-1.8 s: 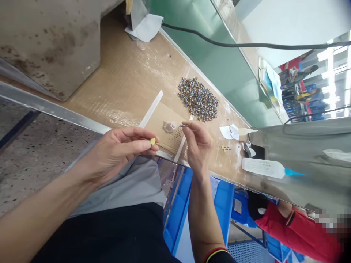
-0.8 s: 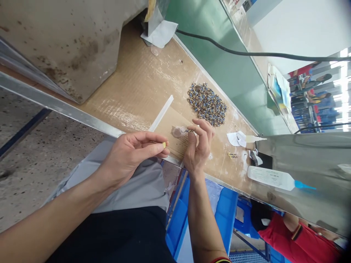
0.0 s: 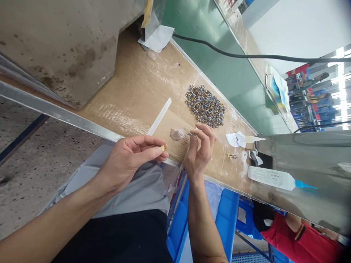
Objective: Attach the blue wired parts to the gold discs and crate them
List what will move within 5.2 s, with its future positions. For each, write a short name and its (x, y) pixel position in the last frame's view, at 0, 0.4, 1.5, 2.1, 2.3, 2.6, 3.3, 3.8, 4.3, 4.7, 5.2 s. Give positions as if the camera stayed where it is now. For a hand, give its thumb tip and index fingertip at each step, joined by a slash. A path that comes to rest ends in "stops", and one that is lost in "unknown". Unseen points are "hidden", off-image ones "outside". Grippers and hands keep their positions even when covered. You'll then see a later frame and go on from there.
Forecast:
gold disc: (163, 148) (163, 148) (172, 154) (176, 160) (176, 160) (176, 160) (177, 162) (178, 162) (177, 162) (178, 159) (184, 159)
blue wired part: (190, 134) (189, 134) (197, 153) (187, 162) (186, 162) (186, 162) (186, 163) (187, 163) (186, 163) (186, 162) (188, 166)
left hand: (167, 149)/(165, 145) (167, 148)/(165, 145) (175, 155)/(173, 150) (178, 164)/(175, 153) (178, 164)/(173, 154) (178, 164)/(175, 153) (180, 165)/(177, 155) (181, 165)/(176, 155) (181, 165)/(176, 156) (183, 162)/(178, 153) (189, 164)/(190, 159)
right hand: (195, 137)/(190, 133) (194, 137)/(189, 133) (202, 154)/(195, 149) (188, 161)/(183, 158) (188, 162)/(183, 157) (188, 162)/(182, 158) (188, 162)/(182, 159) (188, 162)/(182, 160) (188, 162)/(183, 160) (188, 162)/(183, 160) (195, 167)/(188, 163)

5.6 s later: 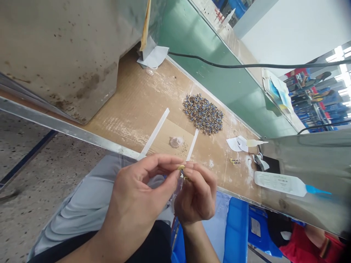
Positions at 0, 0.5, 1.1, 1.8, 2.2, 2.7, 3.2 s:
gold disc: (180, 167) (177, 164) (183, 171) (184, 166) (195, 174) (201, 176) (207, 175)
blue wired part: (184, 175) (179, 172) (184, 181) (184, 171) (193, 168) (199, 170) (207, 180)
left hand: (183, 171)/(184, 164) (175, 167)/(175, 158) (175, 170)/(180, 162) (189, 170)/(180, 163) (197, 174)/(188, 171) (204, 177)/(194, 174) (205, 178)/(198, 171)
right hand: (187, 176)/(185, 172) (184, 179)/(191, 167) (182, 173)/(182, 170) (184, 170)/(183, 163) (201, 176)/(195, 172) (207, 177)/(200, 174) (214, 180)/(206, 178)

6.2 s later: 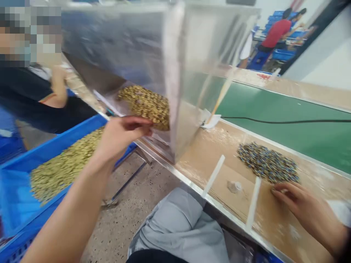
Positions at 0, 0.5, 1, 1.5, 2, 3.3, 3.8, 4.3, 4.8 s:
gold disc: hidden (213, 188) (234, 202) (237, 223) (229, 200) (245, 224) (227, 193) (230, 194) (228, 190)
blue wired part: hidden (277, 193) (243, 206) (241, 219) (255, 193) (252, 215) (249, 185) (240, 203) (232, 204)
left hand: (150, 130)/(153, 127) (220, 193)/(210, 185) (237, 204)/(231, 198) (242, 224)/(231, 222) (233, 202)/(230, 198) (252, 220)/(246, 224) (232, 195)/(227, 190) (234, 194)/(232, 192) (232, 188)/(230, 186)
right hand: (271, 188)/(271, 190) (279, 195)/(276, 192) (245, 207)/(245, 206) (243, 223)/(240, 217) (260, 196)/(255, 193) (248, 218)/(249, 210) (252, 186)/(251, 185) (241, 207)/(238, 202) (233, 208)/(231, 202)

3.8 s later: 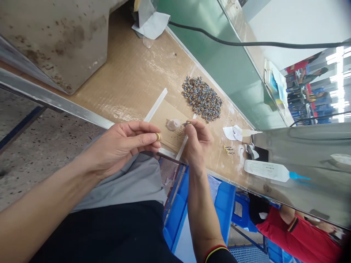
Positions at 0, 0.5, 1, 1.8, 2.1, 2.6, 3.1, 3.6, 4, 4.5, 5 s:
gold disc: (158, 136) (163, 136) (161, 133) (159, 127) (159, 128) (159, 128) (160, 128) (160, 128) (162, 131) (173, 146) (174, 149)
blue wired part: (185, 124) (172, 144) (162, 148) (183, 122) (182, 123) (182, 122) (186, 123) (185, 123) (197, 130) (185, 146) (185, 150)
left hand: (164, 137)/(160, 133) (167, 135)/(166, 133) (166, 129)/(164, 127) (161, 125)/(163, 122) (161, 125)/(163, 122) (164, 125)/(164, 123) (162, 125)/(164, 124) (163, 125)/(164, 124) (167, 130)/(164, 127) (176, 145)/(174, 140) (176, 149)/(173, 142)
right hand: (188, 125)/(187, 123) (173, 148)/(171, 143) (164, 151)/(160, 146) (187, 123)/(183, 122) (187, 124)/(183, 122) (186, 124)/(181, 121) (191, 125)/(187, 124) (190, 126)/(186, 124) (200, 131)/(196, 129) (190, 147)/(183, 145) (189, 148)/(181, 147)

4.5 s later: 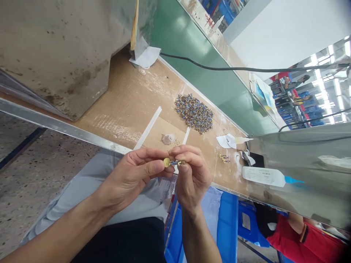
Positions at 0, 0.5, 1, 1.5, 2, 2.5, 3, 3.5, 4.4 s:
gold disc: (167, 162) (168, 165) (168, 167) (168, 167) (170, 164) (172, 163) (171, 165) (169, 162) (175, 166)
blue wired part: (177, 162) (177, 166) (177, 167) (177, 168) (178, 167) (175, 171) (175, 174) (169, 170) (175, 174)
left hand: (169, 162)/(168, 156) (169, 166)/(167, 159) (170, 167)/(169, 159) (171, 167)/(169, 161) (173, 163)/(170, 159) (175, 168)/(176, 164) (175, 166)/(171, 156) (172, 164)/(165, 154) (166, 173)/(164, 158)
right hand: (182, 162)/(175, 161) (180, 163)/(174, 163) (179, 164)/(174, 164) (182, 167)/(174, 165) (182, 166)/(176, 164) (183, 172)/(177, 168) (173, 176)/(178, 174) (183, 171)/(180, 158) (177, 168)/(178, 168)

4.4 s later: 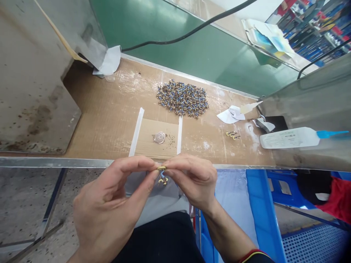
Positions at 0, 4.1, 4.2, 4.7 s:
bunch of disc-and-wire assemblies: (233, 135) (220, 188) stops
left hand: (156, 178)/(148, 164) (215, 195)/(213, 187) (234, 198)/(230, 196) (221, 190)/(218, 188)
right hand: (163, 171)/(161, 172) (215, 188)/(214, 185) (214, 188)/(213, 184) (212, 184)/(211, 184)

